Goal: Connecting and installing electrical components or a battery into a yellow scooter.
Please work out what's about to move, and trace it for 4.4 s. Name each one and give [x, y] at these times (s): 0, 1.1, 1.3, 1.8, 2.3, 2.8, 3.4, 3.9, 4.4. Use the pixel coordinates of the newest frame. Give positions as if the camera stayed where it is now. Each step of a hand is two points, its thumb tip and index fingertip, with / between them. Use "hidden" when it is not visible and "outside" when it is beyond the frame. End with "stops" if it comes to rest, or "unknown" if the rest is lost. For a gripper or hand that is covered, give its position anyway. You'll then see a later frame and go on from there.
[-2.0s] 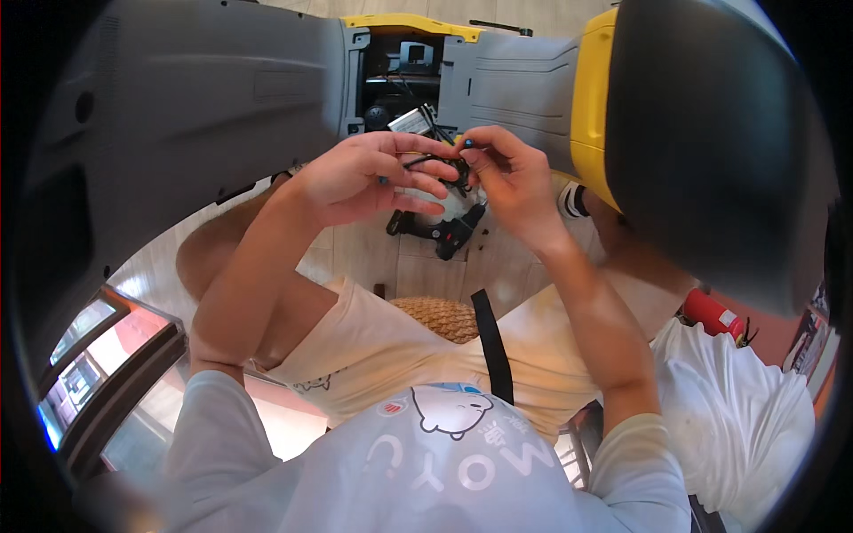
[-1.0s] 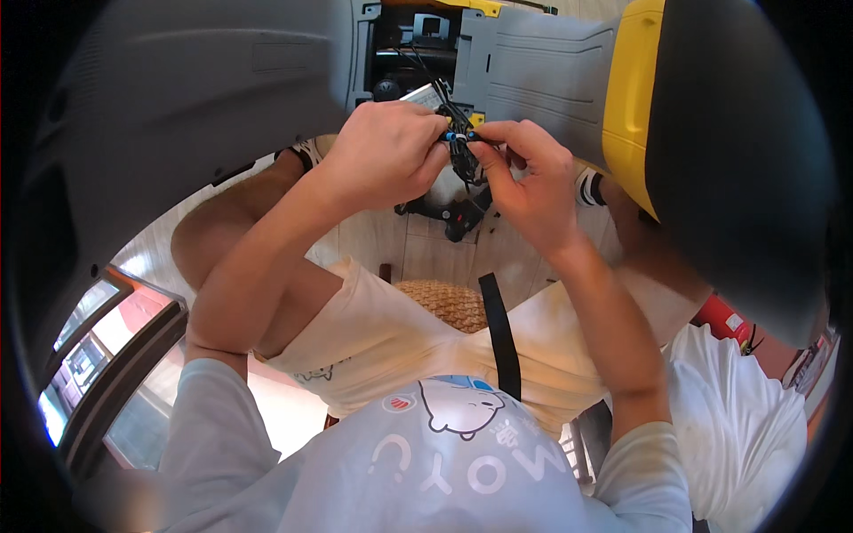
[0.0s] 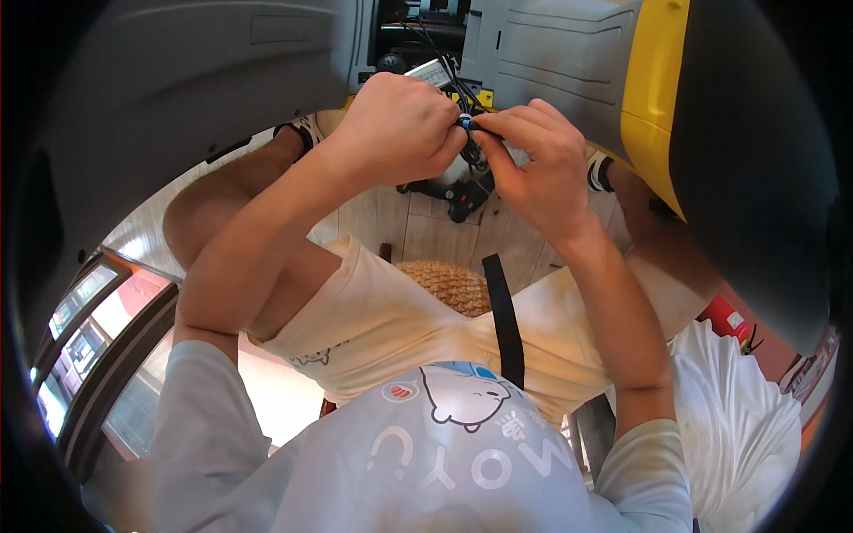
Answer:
bundle of black cables: [471, 141] [471, 154] [472, 153] [473, 152] [464, 138] [452, 133] [427, 152] [398, 182] [341, 85]
left hand: [444, 130]/[419, 130] [447, 144]/[425, 142] [449, 144]/[429, 141] [450, 148]/[428, 146] [408, 135]/[395, 125] [449, 156]/[450, 106] [426, 137]/[449, 120] [398, 151]/[438, 127] [327, 92]/[331, 37]
right hand: [484, 137]/[486, 124] [486, 149]/[485, 143] [487, 149]/[487, 143] [486, 151]/[487, 144] [499, 118]/[496, 121] [442, 166]/[439, 153] [457, 160]/[491, 130] [409, 179]/[419, 148] [474, 204]/[470, 185]

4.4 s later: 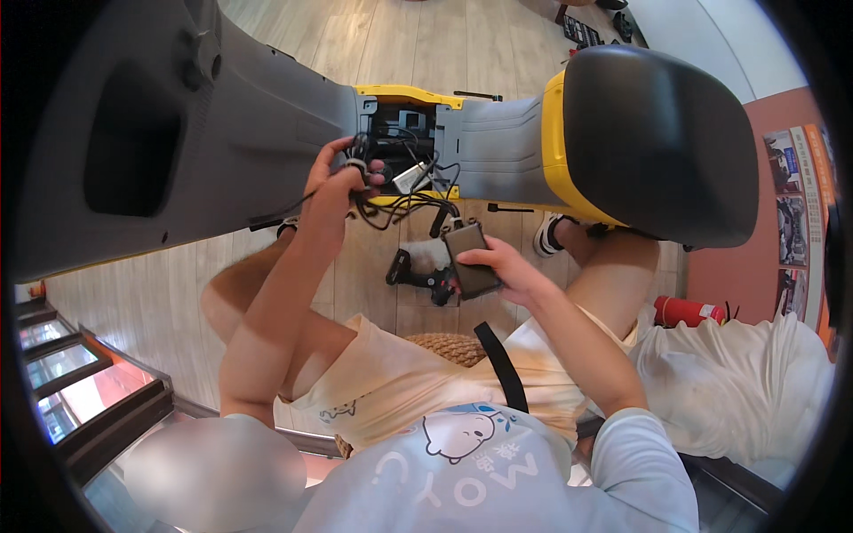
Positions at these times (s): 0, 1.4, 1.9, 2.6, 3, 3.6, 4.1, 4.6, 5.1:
black electronic control box: [471, 260] [426, 270] [433, 267] [440, 257] [424, 281] [443, 257] [435, 261] [421, 273] [425, 268]
bundle of black cables: [365, 176] [397, 286] [394, 269] [401, 255] [386, 271] [408, 246] [407, 226] [407, 221] [400, 224]
left hand: [359, 178]/[356, 142] [390, 302]/[401, 263] [385, 275]/[386, 243] [400, 196]/[401, 228] [425, 187]/[404, 188] [402, 240]/[409, 251] [383, 230]/[397, 218] [393, 198]/[414, 183] [381, 199]/[381, 195]
right hand: [460, 257]/[453, 249] [423, 268]/[414, 266] [433, 262]/[416, 264] [438, 245]/[418, 246] [416, 284]/[410, 275] [434, 255]/[431, 243] [428, 262]/[421, 248] [412, 275]/[409, 261] [421, 276]/[414, 263]

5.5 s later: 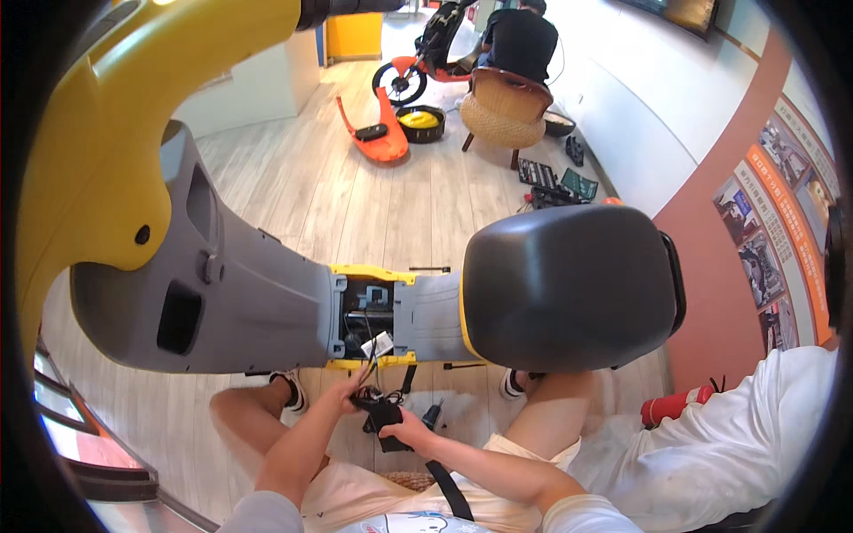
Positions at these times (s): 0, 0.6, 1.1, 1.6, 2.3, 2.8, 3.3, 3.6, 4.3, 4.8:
black electronic control box: [388, 425] [386, 411] [387, 416] [390, 416] [388, 415] [388, 413] [391, 416] [396, 407] [395, 409] [398, 400]
bundle of black cables: [371, 397] [375, 386] [376, 364] [385, 368] [381, 372] [381, 372] [380, 383] [380, 373] [381, 377] [382, 368]
left hand: [365, 361]/[375, 388] [364, 379]/[381, 377] [363, 340]/[380, 344] [390, 353]/[390, 349] [384, 358]/[386, 354] [385, 354]/[385, 345] [385, 364]/[386, 355] [379, 350]/[378, 346] [376, 348]/[380, 348] [365, 331]/[380, 339]
right hand: [380, 432]/[377, 418] [380, 423]/[384, 398] [383, 429]/[387, 412] [387, 430]/[395, 403] [385, 429]/[393, 405] [387, 426]/[395, 404] [390, 432]/[395, 408] [396, 418]/[404, 400] [397, 421]/[404, 400] [395, 416]/[403, 386]

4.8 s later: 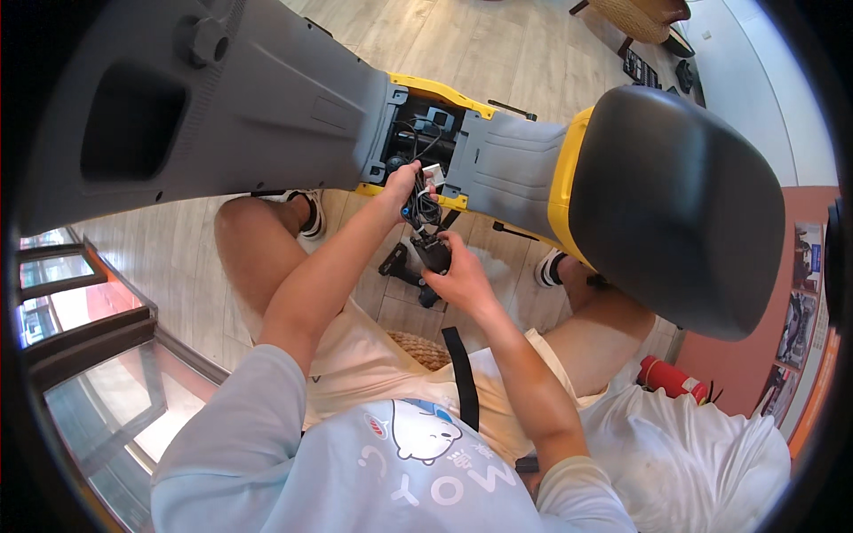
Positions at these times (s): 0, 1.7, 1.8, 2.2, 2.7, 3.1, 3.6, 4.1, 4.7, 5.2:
black electronic control box: [433, 255] [432, 254] [433, 253] [439, 256] [435, 254] [438, 256] [438, 248] [436, 246] [434, 250] [444, 240]
left hand: [415, 160]/[430, 175] [446, 190]/[442, 195] [447, 192]/[444, 196] [441, 176]/[438, 169] [445, 178]/[446, 171] [449, 196]/[456, 184] [423, 179]/[424, 169] [435, 164]/[438, 162] [435, 163]/[435, 172] [432, 156]/[430, 162]
right hand: [424, 273]/[443, 239] [428, 271]/[459, 215] [431, 269]/[459, 209] [430, 271]/[469, 229] [425, 272]/[441, 235] [435, 271]/[434, 242] [428, 262]/[444, 222] [415, 259]/[442, 218] [413, 265]/[440, 234] [425, 250]/[456, 219]

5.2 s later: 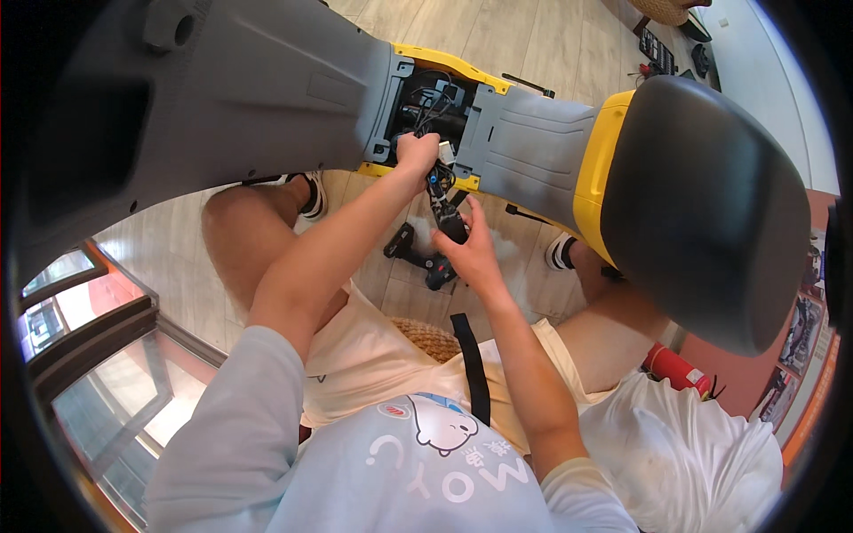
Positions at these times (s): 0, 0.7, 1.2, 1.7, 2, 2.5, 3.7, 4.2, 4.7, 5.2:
black electronic control box: [452, 224] [455, 126] [444, 103] [442, 114] [442, 113] [444, 110] [438, 101] [422, 101] [420, 99] [425, 94]
bundle of black cables: [440, 183] [442, 95] [426, 84] [429, 86] [433, 86] [442, 87] [437, 79] [431, 78] [418, 79] [430, 80]
left hand: [438, 132]/[435, 137] [426, 84]/[449, 88] [416, 75]/[437, 80] [418, 113]/[400, 89] [422, 107]/[417, 61] [418, 95]/[417, 81] [410, 92]/[413, 87] [395, 91]/[420, 81] [406, 111]/[408, 86] [411, 96]/[422, 65]
right hand: [431, 235]/[465, 200] [449, 142]/[480, 92] [438, 113]/[445, 69] [432, 124]/[463, 89] [428, 125]/[455, 94] [429, 122]/[465, 90] [433, 116]/[449, 82] [427, 118]/[434, 83] [429, 108]/[426, 91] [425, 116]/[423, 110]

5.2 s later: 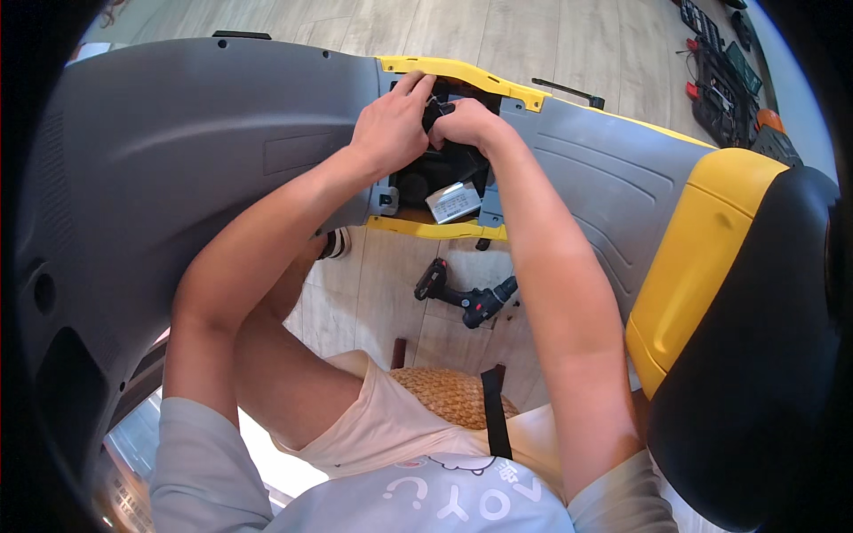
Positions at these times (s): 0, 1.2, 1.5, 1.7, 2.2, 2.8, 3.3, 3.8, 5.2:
black electronic control box: [435, 116] [420, 143] [412, 151] [417, 148] [407, 160] [411, 153] [408, 161] [405, 157] [432, 143]
bundle of black cables: [437, 99] [433, 118] [432, 115] [435, 121] [435, 117] [435, 112] [433, 101] hidden [439, 124]
left hand: [414, 124]/[424, 79] [401, 116]/[422, 101] [394, 126]/[432, 99] [397, 133]/[425, 112] [418, 130]/[428, 84] [421, 127]/[427, 104] [407, 127]/[418, 87] [407, 135]/[420, 103] [413, 127]/[420, 82]
right hand: [440, 143]/[437, 132] [417, 171]/[439, 131] [411, 176]/[428, 130] [413, 178]/[431, 130] [405, 182]/[434, 121] [421, 174]/[439, 119] [421, 168]/[425, 134] [417, 180]/[432, 126] [433, 160]/[463, 122]

